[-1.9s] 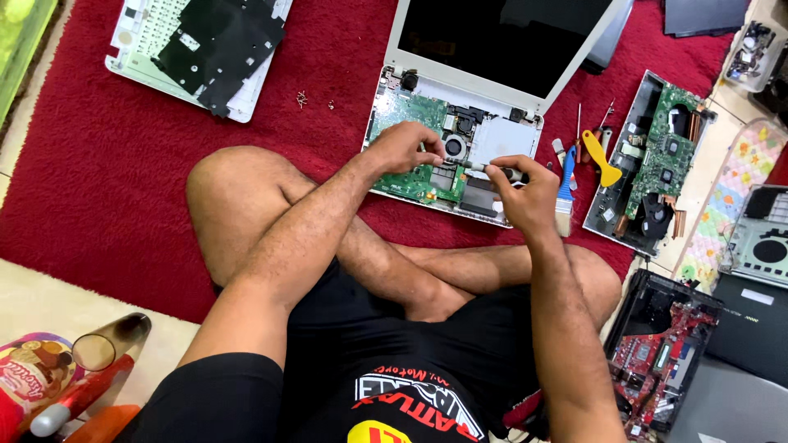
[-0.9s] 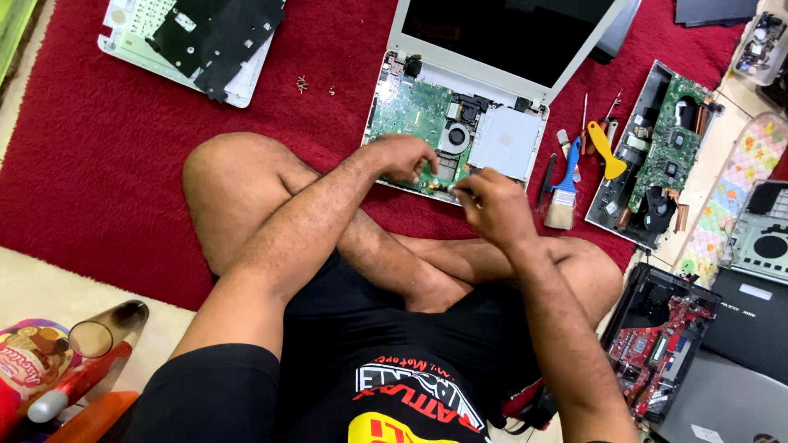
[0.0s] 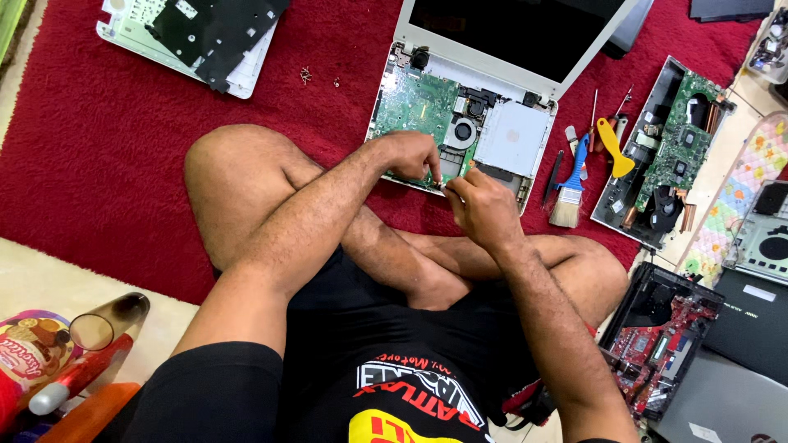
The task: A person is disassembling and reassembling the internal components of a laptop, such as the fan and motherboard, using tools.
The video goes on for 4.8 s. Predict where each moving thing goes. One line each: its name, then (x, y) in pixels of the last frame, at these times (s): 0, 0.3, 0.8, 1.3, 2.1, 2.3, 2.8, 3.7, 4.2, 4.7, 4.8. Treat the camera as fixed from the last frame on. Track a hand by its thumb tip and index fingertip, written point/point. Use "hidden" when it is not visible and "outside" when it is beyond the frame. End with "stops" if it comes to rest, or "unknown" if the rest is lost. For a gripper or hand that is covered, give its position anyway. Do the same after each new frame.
small black and silver screwdriver: (446, 188) (443, 189) (440, 184) (444, 185) (449, 192) hidden hidden hidden (508, 142) stops
left hand: (427, 171)/(442, 183) (426, 170)/(439, 182) (347, 59)/(364, 65) (347, 69)/(346, 63) (391, 48)/(387, 57) (442, 100)/(437, 102) (436, 121)/(435, 121) (445, 124)/(447, 124) (460, 132)/(463, 129) (458, 132)/(459, 140) (457, 133)/(456, 140)
right hand: (447, 192)/(449, 191) (445, 191)/(447, 191) (436, 184)/(437, 169) (440, 188)/(434, 156) (441, 183)/(439, 161) (438, 187)/(440, 168) (441, 184)/(434, 167) (445, 184)/(443, 170) (508, 136)/(512, 132) (505, 139)/(508, 134) (503, 140)/(505, 133)

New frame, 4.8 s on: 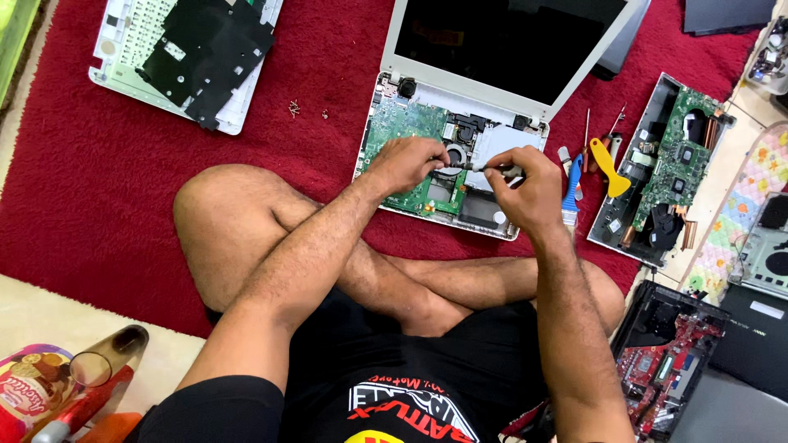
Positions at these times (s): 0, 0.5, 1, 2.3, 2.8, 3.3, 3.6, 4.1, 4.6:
small black and silver screwdriver: (497, 171) (496, 147) (483, 137) (474, 134) (470, 135) (470, 138) (479, 140) (494, 144) (510, 148)
left hand: (444, 162)/(443, 169) (422, 166)/(452, 121) (428, 161)/(450, 119) (328, 102)/(326, 97) (294, 59)/(302, 60) (396, 98)/(396, 121) (435, 127)/(432, 129) (434, 132)/(434, 133) (446, 145)/(447, 139)
right hand: (490, 169)/(491, 163) (485, 143)/(489, 142) (477, 136)/(480, 134) (472, 143)/(466, 108) (467, 132)/(469, 102) (467, 135)/(465, 98) (465, 134)/(462, 105) (468, 141)/(469, 130) (499, 147)/(505, 134)

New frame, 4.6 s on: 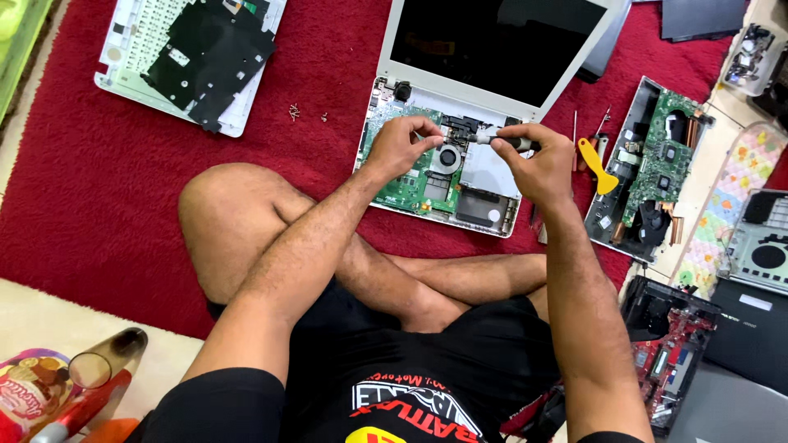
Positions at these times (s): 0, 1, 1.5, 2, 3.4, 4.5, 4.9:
small black and silver screwdriver: (502, 141) (494, 152) (485, 153) (480, 149) (480, 146) (475, 129) (453, 135)
left hand: (441, 142)/(442, 136) (441, 173)/(442, 129) (436, 174)/(438, 137) (436, 175)/(438, 142) (435, 165)/(436, 134) (433, 160)/(436, 128) (424, 152)/(426, 124)
right hand: (492, 142)/(497, 129) (492, 152)/(492, 145) (488, 153)/(489, 150) (482, 150)/(479, 130) (479, 148)/(475, 120) (469, 141)/(470, 109) (440, 141)/(446, 138)

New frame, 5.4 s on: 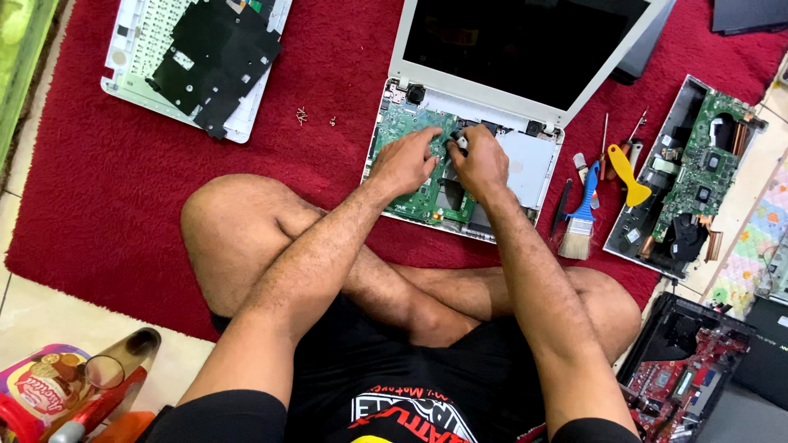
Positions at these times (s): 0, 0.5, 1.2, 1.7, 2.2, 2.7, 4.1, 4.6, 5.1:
small black and silver screwdriver: (461, 141) (463, 142) (460, 143) (458, 142) (458, 142) (459, 143) (467, 150) (461, 136) (438, 92)
left hand: (435, 160)/(440, 132) (434, 161)/(445, 138) (435, 156)/(438, 133) (435, 156)/(438, 133) (436, 156)/(439, 134) (435, 156)/(438, 133) (437, 155)/(439, 131) (435, 154)/(440, 130) (380, 86)/(386, 79)
right hand: (451, 145)/(457, 143) (451, 148)/(458, 148) (449, 146)/(458, 141) (452, 147)/(458, 142) (450, 149)/(457, 143) (451, 151)/(457, 143) (442, 159)/(443, 150) (436, 171)/(447, 135) (415, 96)/(419, 83)

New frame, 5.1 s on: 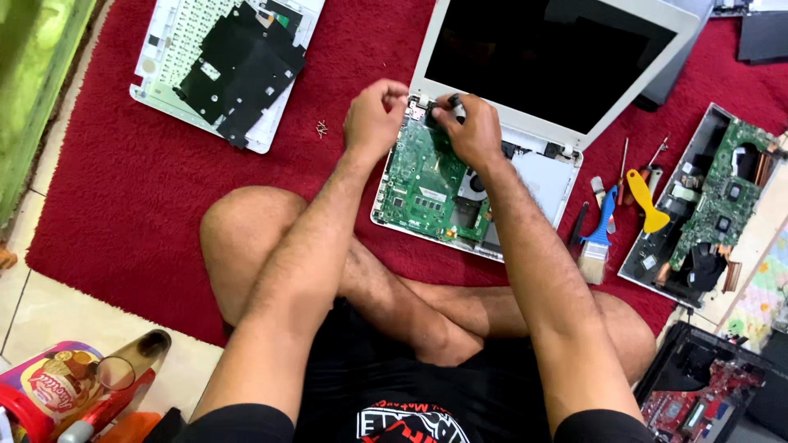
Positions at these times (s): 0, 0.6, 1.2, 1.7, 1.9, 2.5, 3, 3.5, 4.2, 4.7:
small black and silver screwdriver: (457, 108) (447, 116) (443, 114) (441, 115) (442, 118) (442, 123) (446, 116) stops
left hand: (400, 100)/(407, 93) (411, 123)/(418, 116) (413, 125)/(423, 120) stops
right hand: (434, 111)/(439, 99) (430, 122)/(433, 117) (432, 119)/(437, 119) (431, 121)/(439, 121) (432, 126)/(438, 122) (432, 127)/(432, 124) (434, 123)/(438, 118) stops

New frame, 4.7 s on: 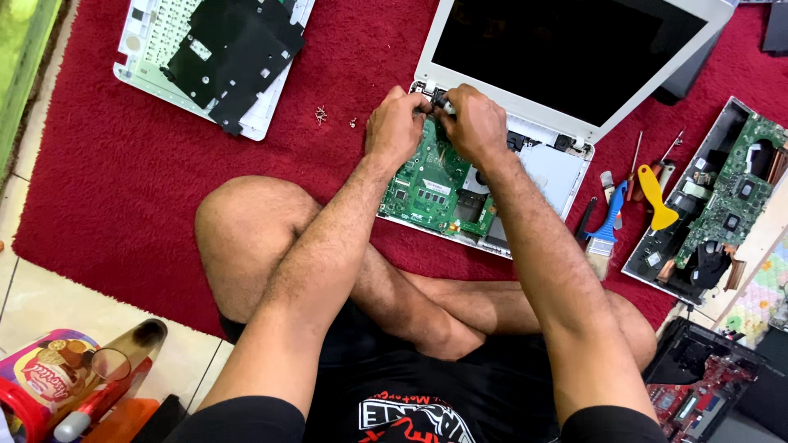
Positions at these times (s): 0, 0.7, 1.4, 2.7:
small black and silver screwdriver: (447, 106) (448, 104) (451, 105) (435, 140)
left hand: (420, 116)/(430, 112) (421, 116)/(429, 113) (420, 116)/(431, 113) (420, 111)/(417, 97)
right hand: (439, 113)/(445, 107) (440, 113)/(444, 107) (444, 115)/(447, 110) (430, 145)/(433, 108)

